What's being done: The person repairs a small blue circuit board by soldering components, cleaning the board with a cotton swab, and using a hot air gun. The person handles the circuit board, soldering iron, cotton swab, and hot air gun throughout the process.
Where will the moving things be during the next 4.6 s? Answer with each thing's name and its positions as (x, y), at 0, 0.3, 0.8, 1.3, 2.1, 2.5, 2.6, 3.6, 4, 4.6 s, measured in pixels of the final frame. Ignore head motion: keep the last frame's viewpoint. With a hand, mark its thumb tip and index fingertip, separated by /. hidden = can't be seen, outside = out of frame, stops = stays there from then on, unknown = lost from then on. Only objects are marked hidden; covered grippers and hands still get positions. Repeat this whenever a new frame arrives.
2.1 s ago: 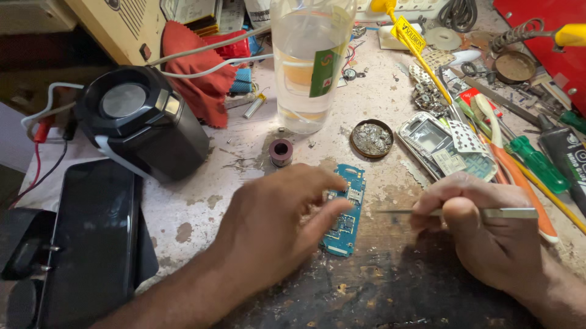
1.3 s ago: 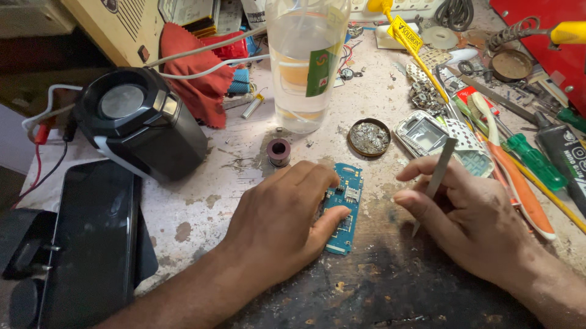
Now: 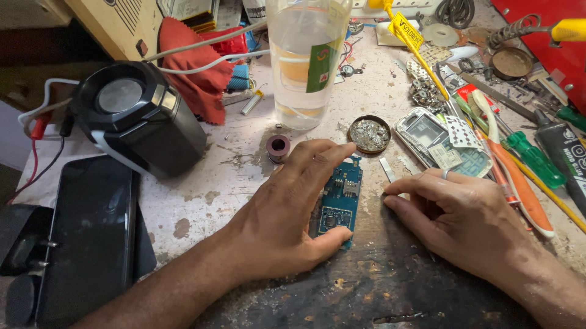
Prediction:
blue circuit board: (341, 201) (338, 200) (338, 196) (336, 182) stops
orange and white toothbrush: (508, 164) (508, 164) (508, 164) (504, 149) (490, 65) (465, 51) (456, 46) (386, 6) outside outside
clear spray bottle with green label: (306, 55) (306, 55) (306, 55) (306, 55) (306, 55) (306, 55) (306, 55) (310, 55) (309, 54) (315, 44)
left hand: (344, 237)/(350, 142) (343, 235)/(344, 142) (353, 234)/(347, 143) (348, 210)/(318, 123) (354, 199)/(311, 121) (376, 0)/outside outside outside outside outside
right hand: (394, 207)/(391, 191) (393, 206)/(390, 190) (443, 159)/(449, 150) (500, 135)/(511, 115) (482, 73)/(492, 41) outside unknown

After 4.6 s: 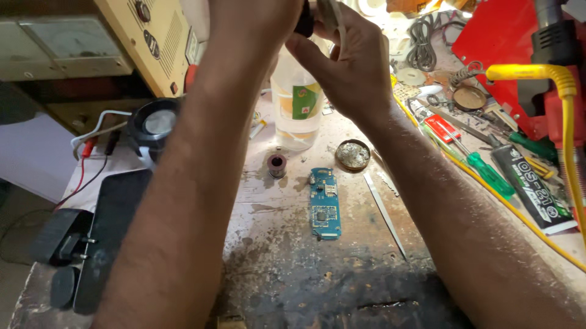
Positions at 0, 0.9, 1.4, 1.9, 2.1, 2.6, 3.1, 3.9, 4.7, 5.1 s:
orange and white toothbrush: (344, 50) (350, 38) (345, 26) (346, 29) (345, 32) (348, 41) (345, 39) (355, 51) (378, 30) (402, 125)
clear spray bottle with green label: (299, 93) (298, 80) (298, 78) (300, 79) (299, 80) (300, 78) (302, 78) (304, 79) (304, 83) (295, 87)
left hand: outside outside outside outside outside outside outside outside (321, 10)/outside (333, 133)/(307, 102)
right hand: (296, 38)/(304, 15) outside outside outside outside outside outside outside outside (378, 101)/(374, 99)

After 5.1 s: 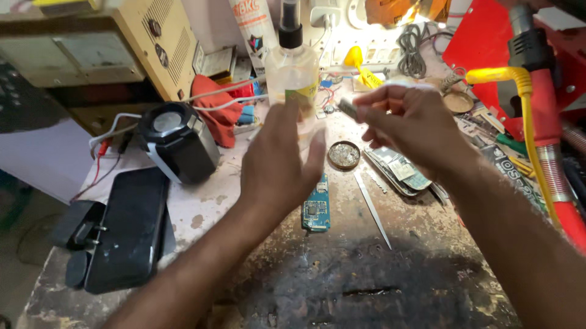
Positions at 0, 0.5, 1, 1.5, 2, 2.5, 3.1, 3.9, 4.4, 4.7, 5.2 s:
blue circuit board: (317, 201) (315, 200) (319, 183) (294, 168) (293, 159) (312, 170) (319, 174) stops
orange and white toothbrush: (385, 133) (380, 167) (390, 173) (382, 180) (380, 176) (395, 172) (401, 174) (400, 164) (383, 175) stops
left hand: (321, 139)/(298, 111) (331, 204)/(309, 168) (319, 176)/(302, 148) (298, 161)/(299, 156) (316, 173)/(314, 164) (330, 188)/(325, 172) (337, 198)/(329, 179) (331, 192)/(326, 174) (333, 192)/(328, 175) stops
right hand: (363, 111)/(361, 110) (357, 155)/(355, 151) (372, 156)/(366, 148) (362, 174)/(356, 165) (365, 175)/(365, 164) (380, 178)/(372, 170) (382, 203)/(370, 194) (379, 187)/(371, 179) (360, 200)/(351, 191) (365, 202)/(354, 192) (363, 206)/(350, 197)

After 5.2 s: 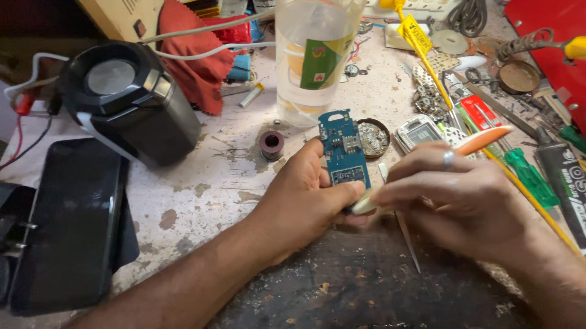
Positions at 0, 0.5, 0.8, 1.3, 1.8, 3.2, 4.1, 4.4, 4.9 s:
orange and white toothbrush: (435, 164) (444, 162) (440, 164) (448, 159) (445, 160) (455, 162) (462, 160) (461, 158) (478, 151)
left hand: (362, 184)/(357, 156) (362, 186)/(357, 158) (362, 187)/(356, 159) (358, 184)/(352, 159) (359, 182)/(350, 159) (361, 179)/(352, 155) (362, 179)/(351, 152) (360, 178)/(349, 153) (357, 174)/(347, 148)
right hand: (398, 205)/(383, 194) (396, 203)/(389, 191) (398, 206)/(381, 195) (392, 201)/(385, 187) (401, 195)/(391, 184) (395, 188)/(385, 174) (397, 185)/(388, 172) (403, 187)/(393, 171) (425, 161)/(419, 144)

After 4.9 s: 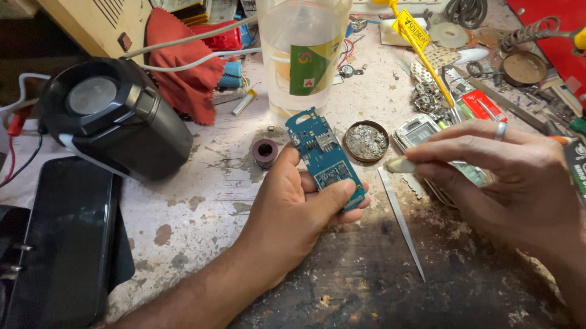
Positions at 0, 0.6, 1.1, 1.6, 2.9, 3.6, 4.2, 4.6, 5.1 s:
blue circuit board: (325, 159) (318, 158) (317, 157) (316, 157) (323, 152) (334, 159) (337, 163) (338, 157) (340, 158)
orange and white toothbrush: (478, 154) (471, 157) (478, 156) (481, 155) (472, 158) (459, 196) (435, 189) (450, 191) (437, 194)
left hand: (349, 182)/(339, 154) (349, 185)/(341, 163) (349, 183)/(334, 149) (348, 181)/(334, 151) (343, 176)/(330, 155) (349, 183)/(333, 160) (351, 186)/(338, 167) (352, 183)/(343, 171) (347, 176)/(359, 175)
right hand: (422, 165)/(414, 147) (435, 174)/(441, 148) (442, 174)/(449, 145) (440, 176)/(447, 147) (425, 175)/(429, 146) (417, 210)/(409, 192) (392, 224)/(382, 207) (405, 210)/(403, 193) (382, 225)/(376, 209)

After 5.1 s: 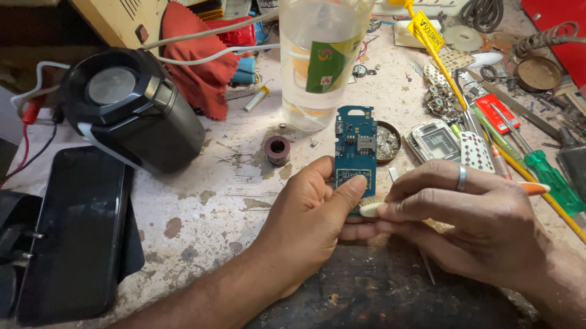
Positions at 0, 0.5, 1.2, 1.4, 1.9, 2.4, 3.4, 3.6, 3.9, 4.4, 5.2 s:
orange and white toothbrush: (455, 199) (445, 198) (472, 191) (456, 196) (462, 192) (442, 200) (439, 207) (451, 204) (444, 209) (465, 199) (443, 206)
right hand: (397, 229)/(391, 212) (383, 222)/(381, 205) (409, 209)/(408, 195) (387, 222)/(387, 208) (381, 211)/(377, 200) (379, 217)/(375, 206) (372, 224)/(367, 209) (379, 217)/(376, 204) (369, 226)/(367, 212) (389, 210)/(388, 198) (366, 218)/(361, 205)

